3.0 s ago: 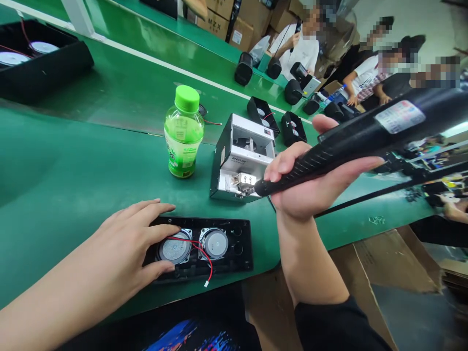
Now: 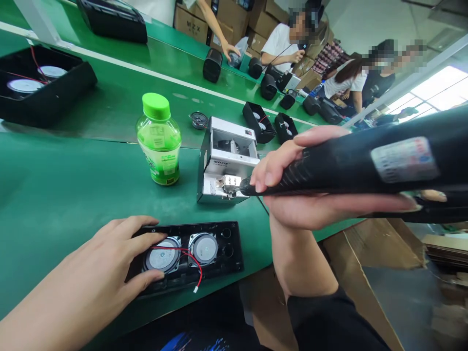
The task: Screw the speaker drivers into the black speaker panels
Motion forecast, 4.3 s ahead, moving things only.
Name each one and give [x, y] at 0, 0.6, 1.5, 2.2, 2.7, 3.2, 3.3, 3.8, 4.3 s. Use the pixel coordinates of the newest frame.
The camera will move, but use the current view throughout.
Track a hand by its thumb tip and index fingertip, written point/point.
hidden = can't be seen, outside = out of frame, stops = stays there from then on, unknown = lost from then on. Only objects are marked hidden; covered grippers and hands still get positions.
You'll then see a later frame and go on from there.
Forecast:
black electric screwdriver: [358, 163] [371, 162] hidden [201, 280] outside [254, 292] [376, 274] [330, 137] hidden
left hand: [151, 262]/[159, 242] [150, 258]/[159, 241] [159, 265]/[170, 243] [159, 267]/[171, 246] [151, 269]/[169, 246] [149, 262]/[164, 244] [149, 261]/[163, 243] [154, 266]/[165, 247] [148, 288]/[155, 255]

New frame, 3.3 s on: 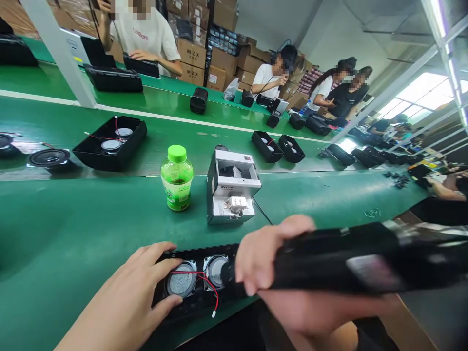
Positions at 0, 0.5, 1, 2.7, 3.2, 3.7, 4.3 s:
black electric screwdriver: [336, 261] [305, 166] hidden [297, 192] [291, 164] [164, 336] hidden
black speaker panel with two drivers: [201, 280] [200, 282] [199, 282] [196, 283] [190, 282] [182, 282] [181, 281]
left hand: [167, 285]/[179, 266] [173, 289]/[182, 269] [170, 310]/[175, 277] [165, 310]/[172, 271] unknown
right hand: [385, 305]/[274, 235] [331, 167]/[272, 160] unknown

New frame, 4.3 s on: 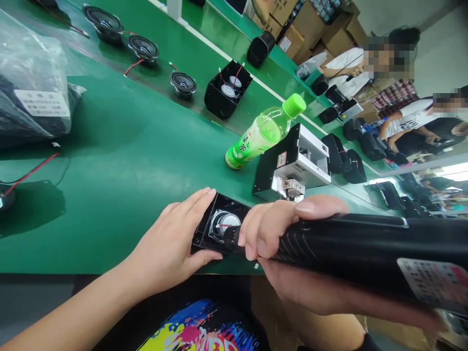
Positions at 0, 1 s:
left hand: [216, 245]/[215, 191] [206, 240]/[218, 190]

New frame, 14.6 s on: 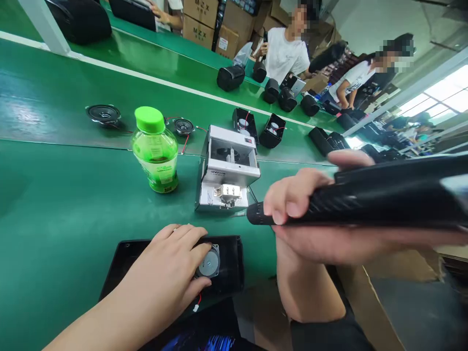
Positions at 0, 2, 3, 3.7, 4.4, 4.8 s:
black electric screwdriver: [366, 198] hidden hidden [286, 239] [330, 172] [380, 247]

